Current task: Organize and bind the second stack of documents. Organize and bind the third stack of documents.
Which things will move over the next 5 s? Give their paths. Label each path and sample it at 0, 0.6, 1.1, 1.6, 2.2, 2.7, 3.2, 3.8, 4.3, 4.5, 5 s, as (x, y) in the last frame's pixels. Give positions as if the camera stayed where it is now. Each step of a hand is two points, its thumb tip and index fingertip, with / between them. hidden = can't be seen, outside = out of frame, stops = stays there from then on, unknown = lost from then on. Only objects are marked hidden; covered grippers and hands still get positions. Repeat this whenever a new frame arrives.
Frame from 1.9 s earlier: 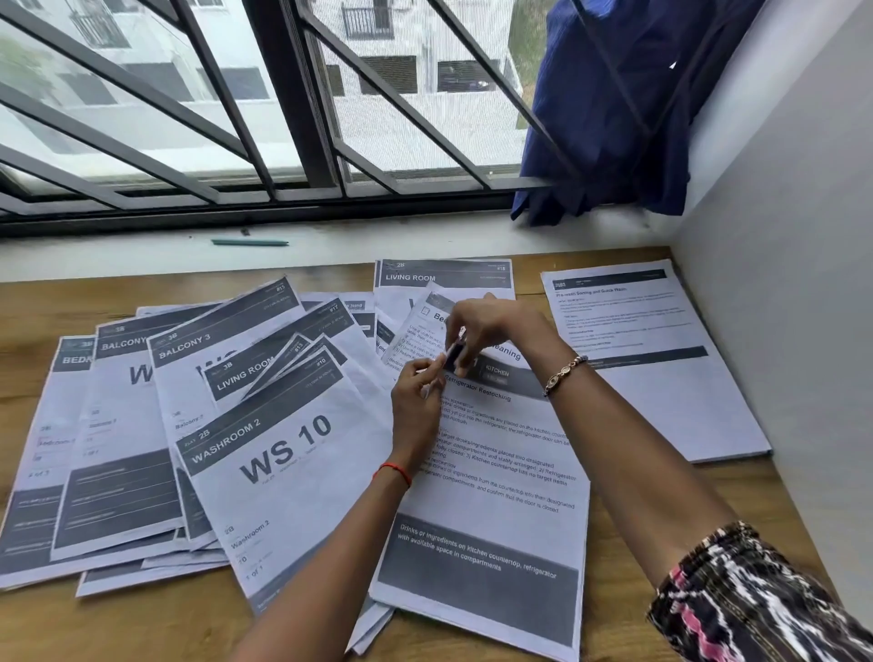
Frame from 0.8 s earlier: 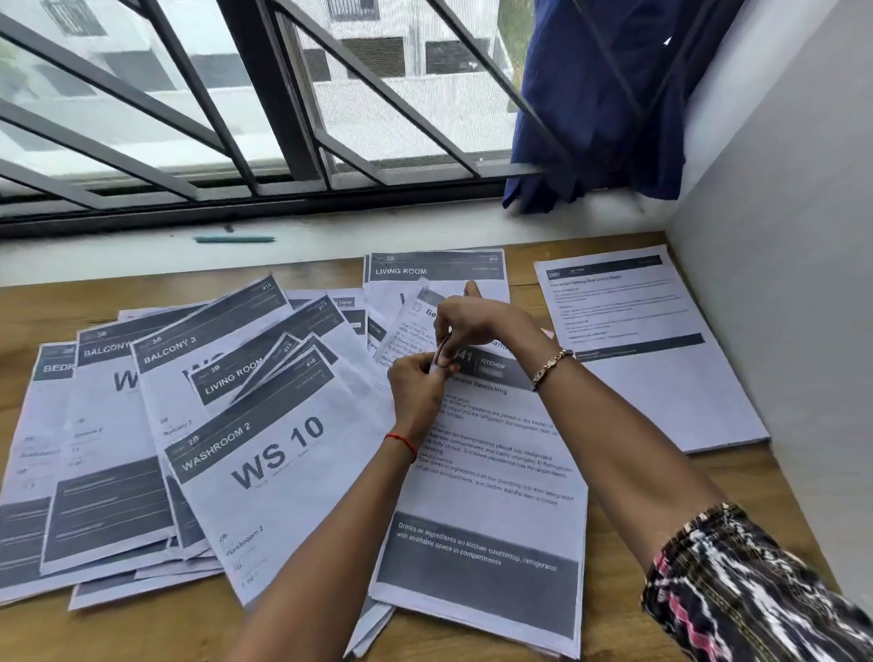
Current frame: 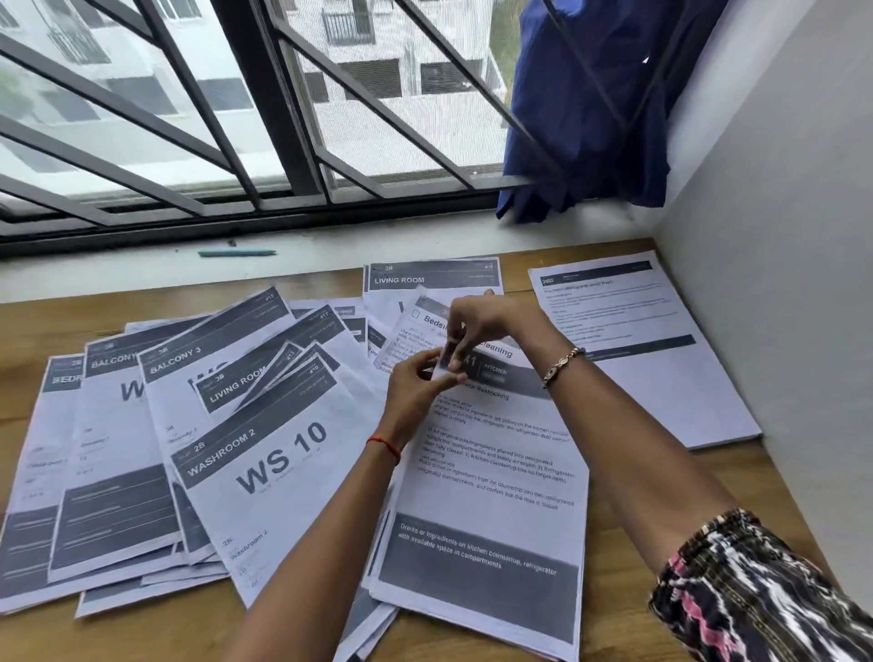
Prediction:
blue and silver stapler: (449, 351) (512, 298) (666, 399) (699, 455) (788, 332) (710, 340) (682, 363) (684, 519) (661, 553) stops
document packet headed 2641 Kitchen: (487, 500) (493, 491) (505, 460) (543, 415) (651, 363) (628, 357) stops
left hand: (466, 378)/(460, 351) (446, 358)/(457, 371) (443, 341)/(459, 349) (464, 309)/(473, 318) (568, 373)/(577, 353) (561, 378)/(567, 366) (496, 379)/(499, 360) (419, 442)/(435, 424) (379, 425)/(390, 408) (360, 412)/(365, 396) (255, 469)/(248, 452)
right hand: (450, 364)/(473, 346) (500, 274)/(514, 309) (616, 337)/(614, 347) (613, 427)/(647, 421) (704, 353)/(714, 338) (706, 360)/(704, 348) (652, 363)/(671, 363) (663, 507)/(681, 499) (628, 449)/(643, 445) (541, 399)/(539, 394) (343, 422)/(367, 396)

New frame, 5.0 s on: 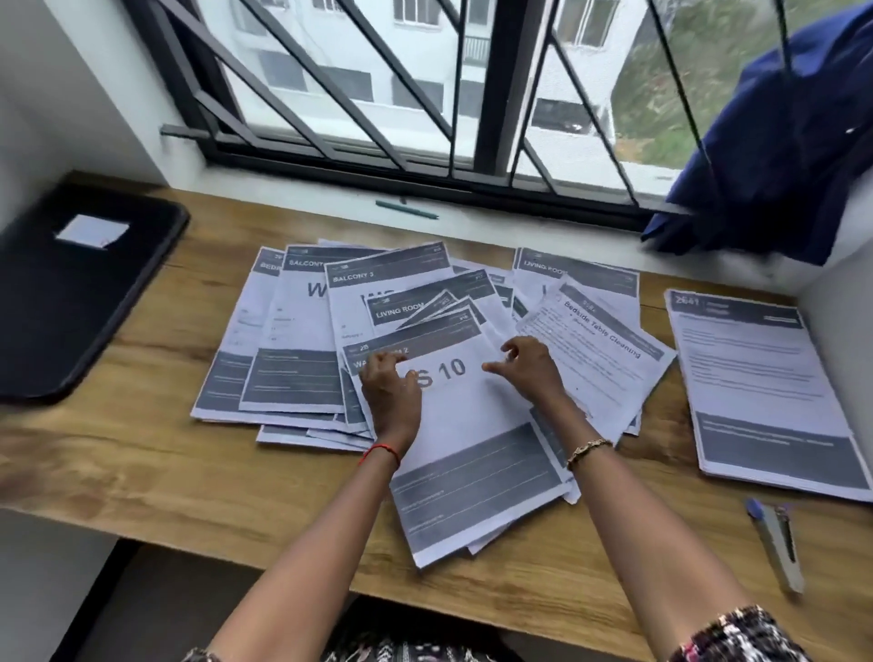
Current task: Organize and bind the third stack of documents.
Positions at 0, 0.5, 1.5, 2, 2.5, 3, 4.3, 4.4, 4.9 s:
stack of WS sheets with Washroom 2 WS 10 page: (460, 423) (456, 427) (484, 409) (497, 399) (523, 397) (520, 415) (487, 403) (482, 403) (460, 414)
left hand: (408, 377)/(405, 362) (371, 398)/(356, 388) (386, 403)/(383, 390) (393, 378)/(395, 375) (394, 377)/(396, 371) (421, 378)/(419, 382) (414, 369)/(393, 326) (409, 368)/(390, 325) (391, 368)/(384, 324)
right hand: (482, 365)/(502, 352) (491, 374)/(497, 345) (516, 351)/(520, 347) (533, 358)/(543, 356) (566, 360)/(568, 365) (551, 364)/(551, 360) (536, 352)/(528, 356) (532, 355)/(531, 360) (510, 363)/(513, 372)

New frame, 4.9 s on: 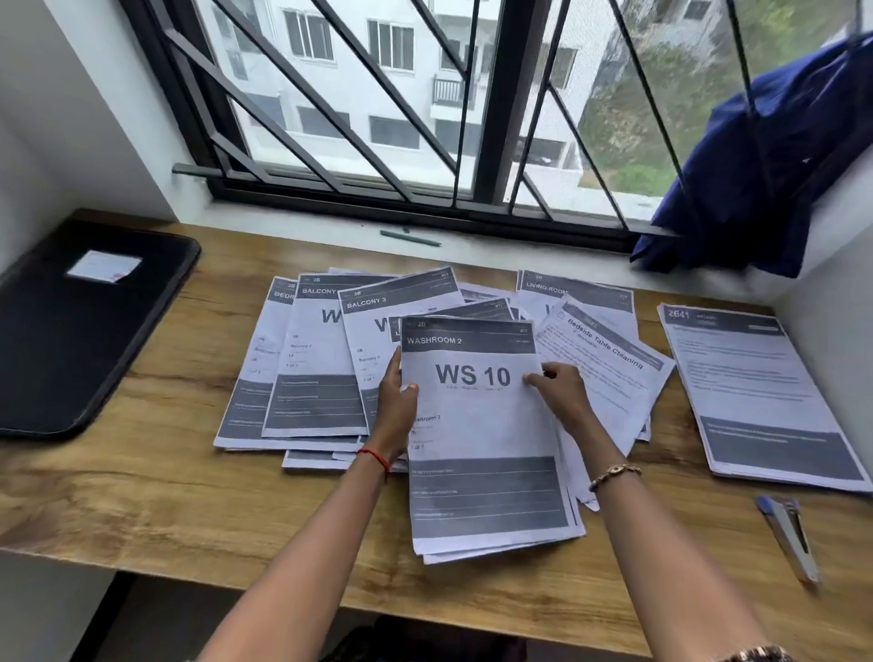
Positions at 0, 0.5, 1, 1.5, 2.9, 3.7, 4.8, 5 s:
stack of WS sheets with Washroom 2 WS 10 page: (484, 429) (476, 434) (502, 410) (478, 404) (413, 357) (384, 348) (396, 338) (429, 333)
left hand: (412, 388)/(402, 346) (399, 396)/(384, 361) (397, 381)/(390, 369) (411, 376)/(415, 365) (356, 349)/(351, 321) (299, 333)/(275, 325) (267, 328)/(252, 321) (267, 342)/(247, 336)
right hand: (525, 378)/(528, 387) (511, 380)/(517, 371) (542, 371)/(544, 351) (514, 364)/(514, 351) (438, 330)/(446, 318) (418, 324)/(427, 317) (435, 324)/(446, 318) (452, 342)/(450, 341)

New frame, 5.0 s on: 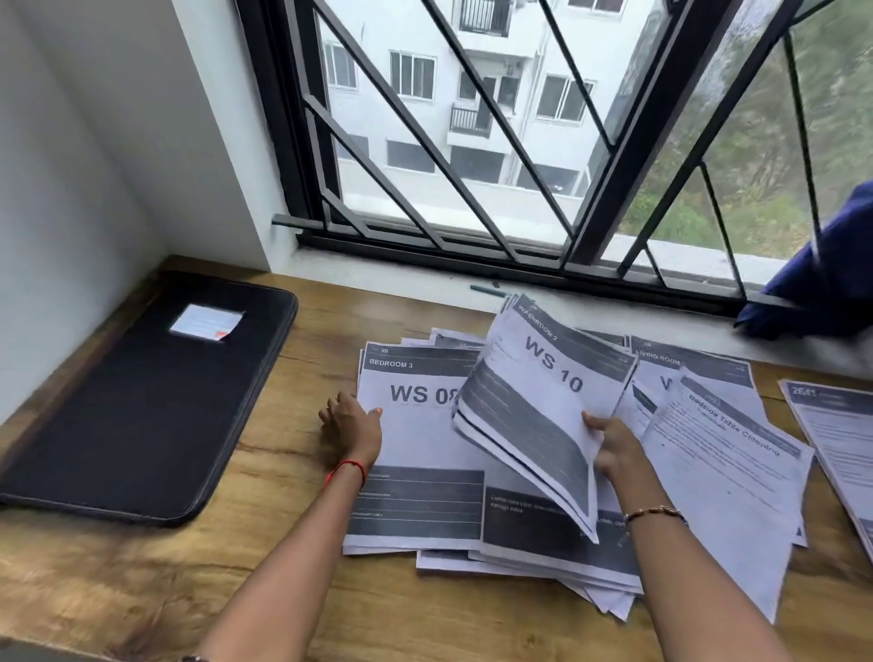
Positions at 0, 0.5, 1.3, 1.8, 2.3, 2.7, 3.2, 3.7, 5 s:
stack of WS sheets with Washroom 2 WS 10 page: (543, 405) (579, 401) (476, 435) (458, 448) (440, 447) (417, 417) (443, 331) (446, 336) (519, 483)
left hand: (376, 410)/(354, 403) (357, 398)/(356, 409) (386, 400)/(392, 396) (367, 408)/(371, 415) (394, 396)/(378, 392) (371, 387)/(361, 361) (392, 319)/(378, 298) (409, 359)/(403, 341) (476, 480)/(480, 482)
right hand: (573, 418)/(565, 414) (596, 412)/(592, 402) (511, 416)/(511, 400) (500, 430)/(500, 413) (483, 425)/(480, 413) (463, 398)/(485, 377) (496, 328)/(508, 322) (492, 362)/(496, 364) (558, 454)/(567, 446)

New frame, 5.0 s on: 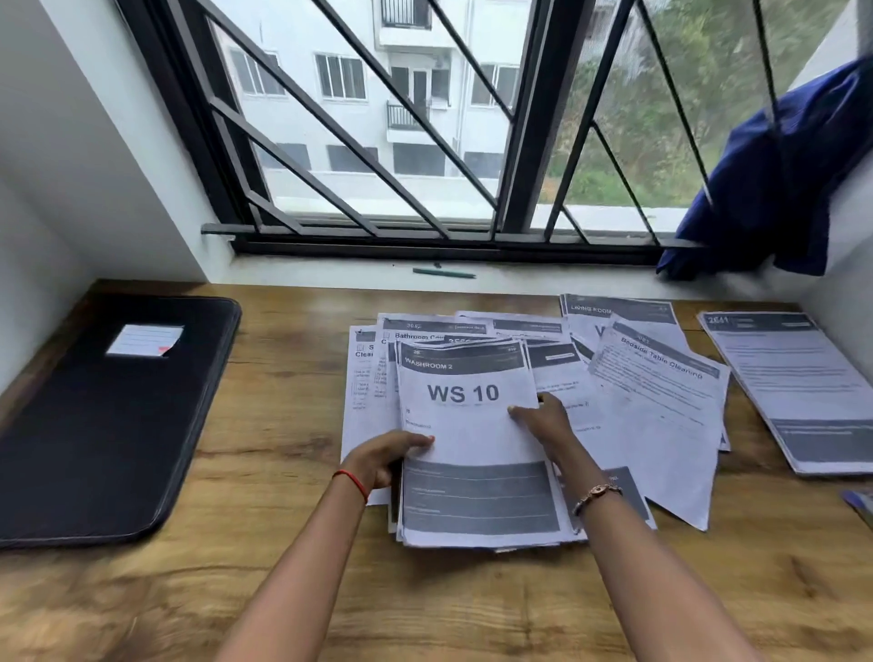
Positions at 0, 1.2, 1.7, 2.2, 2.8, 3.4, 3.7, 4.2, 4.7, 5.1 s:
stack of WS sheets with Washroom 2 WS 10 page: (476, 441) (520, 393) (553, 399) (552, 399) (561, 397) (574, 418) (587, 427) (553, 423) (520, 445) (516, 333)
numbered task sheets with 1206 Living Room page: (573, 423) (573, 423) (526, 460) (529, 448) (497, 419) (480, 422) (462, 424) (454, 429) stops
left hand: (435, 444)/(440, 447) (404, 378)/(407, 377) (415, 415)/(415, 410) (483, 403)/(464, 376) (454, 396)/(447, 354) (437, 407)/(428, 382) (409, 408)/(395, 379) (502, 370)/(490, 359) (471, 412)/(452, 369) (463, 324)/(438, 278)
right hand: (508, 409)/(517, 401) (545, 399)/(542, 383) (578, 414)/(573, 400) (578, 415)/(572, 400) (595, 411)/(587, 394) (611, 425)/(610, 410) (625, 436)/(622, 420) (591, 417)/(593, 395) (558, 412)/(564, 403) (568, 334)/(576, 322)

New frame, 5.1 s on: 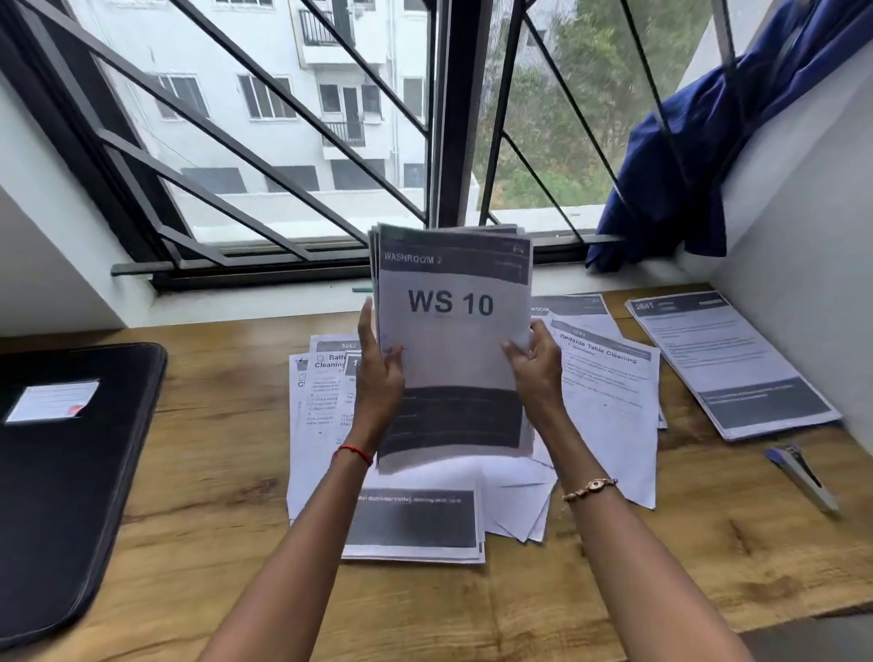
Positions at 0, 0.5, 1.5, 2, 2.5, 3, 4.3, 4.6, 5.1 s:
stack of WS sheets with Washroom 2 WS 10 page: (453, 344) (432, 341) (624, 383) (628, 353) (625, 340) (622, 335) (504, 422) (501, 428) (484, 413)
Living Room WS 18 sheet: (573, 311) (573, 311) (573, 311) (562, 305) (593, 239) (564, 149) (493, 409) (491, 414) (483, 395)
left hand: (399, 342)/(368, 299) (381, 347)/(374, 334) (519, 323)/(508, 318) (520, 312)/(512, 316) (529, 229)/(517, 241) (432, 120)/(436, 130) (409, 336)/(413, 339) (406, 345)/(408, 345) (424, 346)/(406, 342)
right hand: (503, 339)/(509, 326) (480, 349)/(488, 333) (659, 379)/(658, 371) (655, 350)/(653, 341) (659, 338)/(657, 327) (659, 332)/(659, 321) (542, 386)/(528, 379) (536, 380)/(518, 381) (518, 368)/(515, 365)

